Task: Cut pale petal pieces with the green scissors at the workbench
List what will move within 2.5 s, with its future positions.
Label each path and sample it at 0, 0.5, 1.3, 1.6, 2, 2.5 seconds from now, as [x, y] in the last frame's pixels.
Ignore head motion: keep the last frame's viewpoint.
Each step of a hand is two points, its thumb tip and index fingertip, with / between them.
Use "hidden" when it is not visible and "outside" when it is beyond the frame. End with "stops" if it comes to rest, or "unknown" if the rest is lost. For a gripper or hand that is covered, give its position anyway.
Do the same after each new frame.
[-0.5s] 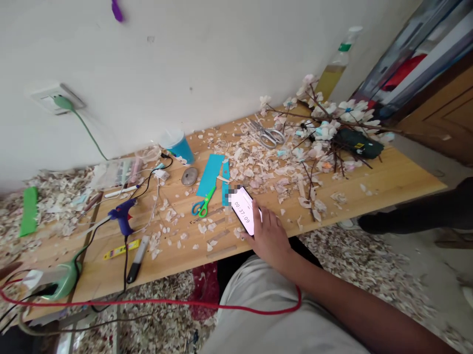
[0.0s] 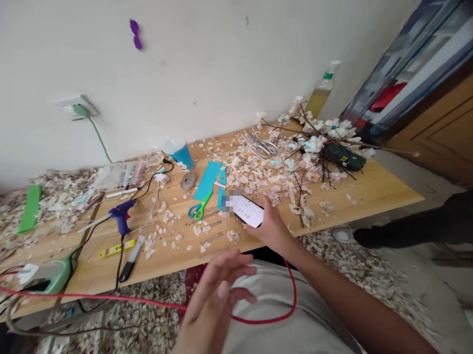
red charging cable: [166, 305] [171, 297] [183, 330] [141, 329] [148, 324] [148, 322]
smartphone with lit screen: [246, 210] [243, 213] [222, 198] [226, 198] [222, 197] [220, 196]
left hand: [221, 281]/[235, 259] [225, 222]/[229, 204] [207, 196]/[215, 190] [211, 195]/[218, 188] [210, 194]/[215, 189] [205, 196]/[223, 187]

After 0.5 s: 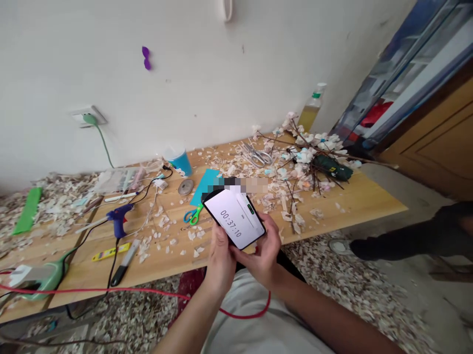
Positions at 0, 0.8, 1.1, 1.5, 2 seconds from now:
red charging cable: [163, 293] [172, 327] [131, 323] [138, 321] [138, 319]
smartphone with lit screen: [234, 216] [216, 203] [219, 203] [217, 202] [214, 201]
left hand: [217, 224]/[222, 208] [202, 200]/[210, 195] [206, 199]/[213, 194] [205, 199]/[210, 194] [201, 200]/[218, 192]

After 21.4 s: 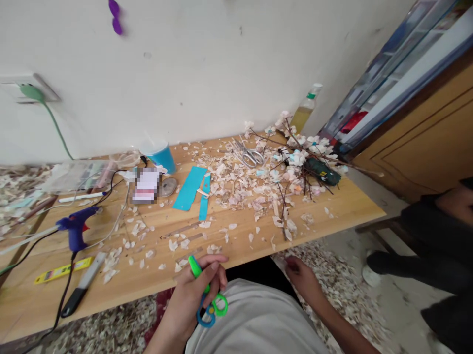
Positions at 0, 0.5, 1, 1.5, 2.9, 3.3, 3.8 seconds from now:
green and blue scissors: [206, 294] [213, 258] [217, 253] [217, 250] [237, 234] [230, 251] [229, 251]
pale petal piece: hidden [238, 231] [230, 225] [234, 227] [215, 227] [218, 239] [225, 232]
left hand: [220, 263]/[228, 262] [233, 234]/[231, 230] [232, 224]/[230, 227] [236, 226]/[234, 232] [223, 226]/[218, 221] [224, 233]/[223, 230] [228, 229]/[223, 230]
right hand: [284, 262]/[287, 263] [241, 228]/[240, 225] [234, 227]/[234, 226] [236, 230]/[235, 225] [242, 242]/[243, 228] [248, 252]/[237, 254] [248, 258]/[241, 243]

